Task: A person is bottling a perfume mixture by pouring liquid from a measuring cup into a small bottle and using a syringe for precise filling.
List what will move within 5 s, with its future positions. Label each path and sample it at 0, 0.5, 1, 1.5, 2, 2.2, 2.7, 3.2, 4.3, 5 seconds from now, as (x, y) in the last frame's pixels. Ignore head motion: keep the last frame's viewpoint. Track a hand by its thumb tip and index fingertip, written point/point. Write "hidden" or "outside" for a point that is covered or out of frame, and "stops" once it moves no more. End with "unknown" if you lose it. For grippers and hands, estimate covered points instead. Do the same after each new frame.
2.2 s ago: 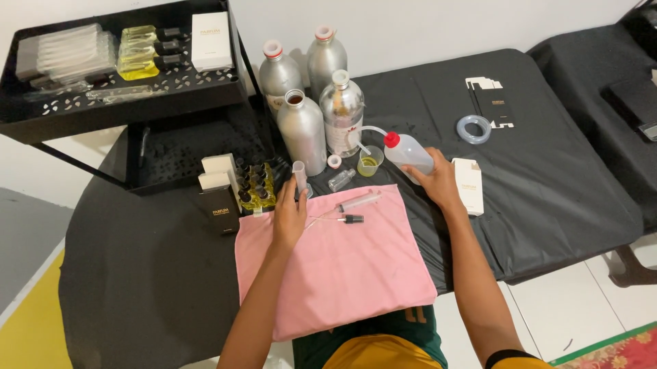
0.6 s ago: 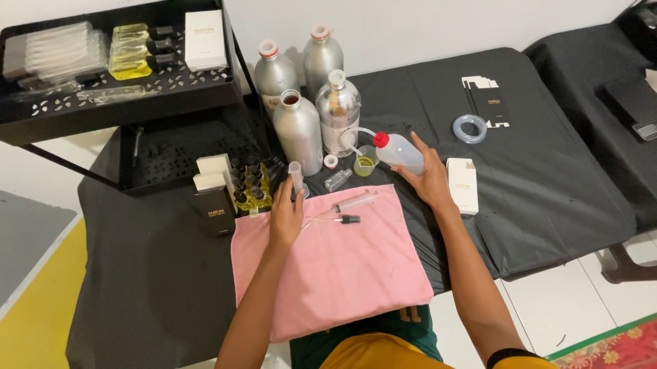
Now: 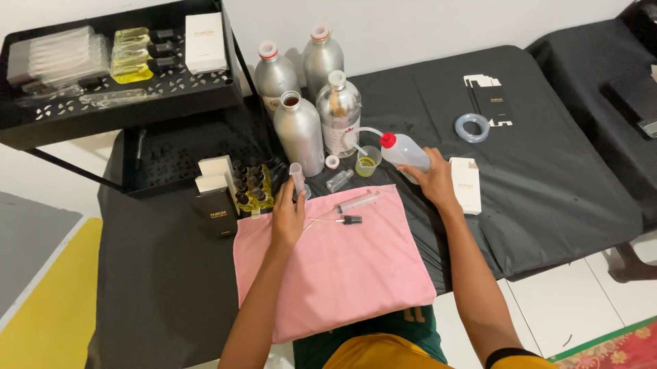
plastic wash bottle with red cap: (406, 154) (406, 154) (406, 153) (421, 141) (422, 146) stops
left hand: (305, 192)/(295, 175) (304, 191)/(295, 176) (305, 192)/(295, 175) (304, 191)/(295, 174) (303, 192)/(297, 176) (304, 194)/(296, 176) (309, 196)/(281, 185) (336, 210)/(334, 201) (332, 208)/(331, 198) outside
right hand: (400, 169)/(417, 162) (401, 168)/(418, 165) (402, 166)/(418, 164) (418, 151)/(429, 145) (417, 152)/(449, 137) (405, 168)/(441, 154) (362, 179)/(378, 144) (363, 176)/(383, 144) (363, 179)/(378, 149) (367, 176)/(378, 150)

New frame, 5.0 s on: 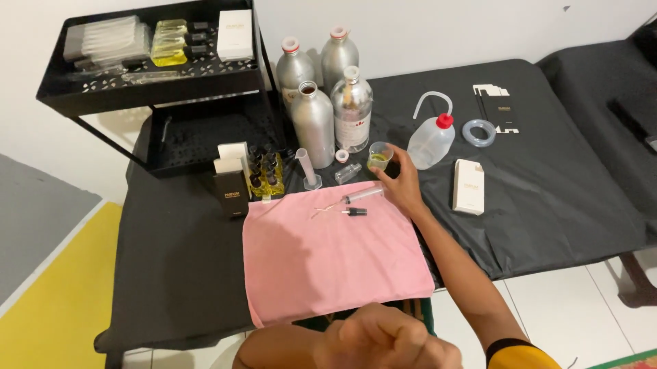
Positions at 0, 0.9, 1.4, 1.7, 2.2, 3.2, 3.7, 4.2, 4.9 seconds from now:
left hand: (352, 320)/(376, 364) (342, 324)/outside (361, 183)/(357, 163) (349, 176)/(351, 160) stops
right hand: (373, 168)/(386, 145) (374, 170)/(386, 146) (372, 170)/(389, 143) (373, 169)/(393, 142) (372, 169)/(388, 143) (368, 164)/(371, 142) (369, 164)/(367, 143) stops

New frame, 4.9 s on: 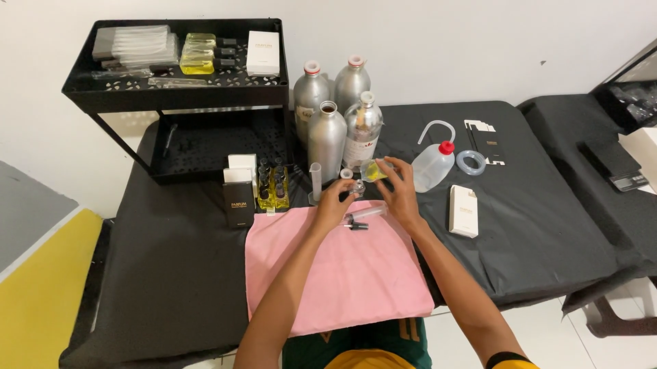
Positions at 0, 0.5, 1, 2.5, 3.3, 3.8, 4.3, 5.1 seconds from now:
small clear plastic measuring cup: (374, 170) (372, 171) (373, 170) (377, 163) (379, 162) (381, 159) (383, 156) (386, 152)
right hand: (377, 178)/(377, 159) (376, 180)/(375, 161) (377, 178)/(376, 159) (380, 172)/(379, 152) (382, 171)/(381, 151) (385, 168)/(383, 149) (386, 164)/(384, 145) (390, 160)/(387, 142)

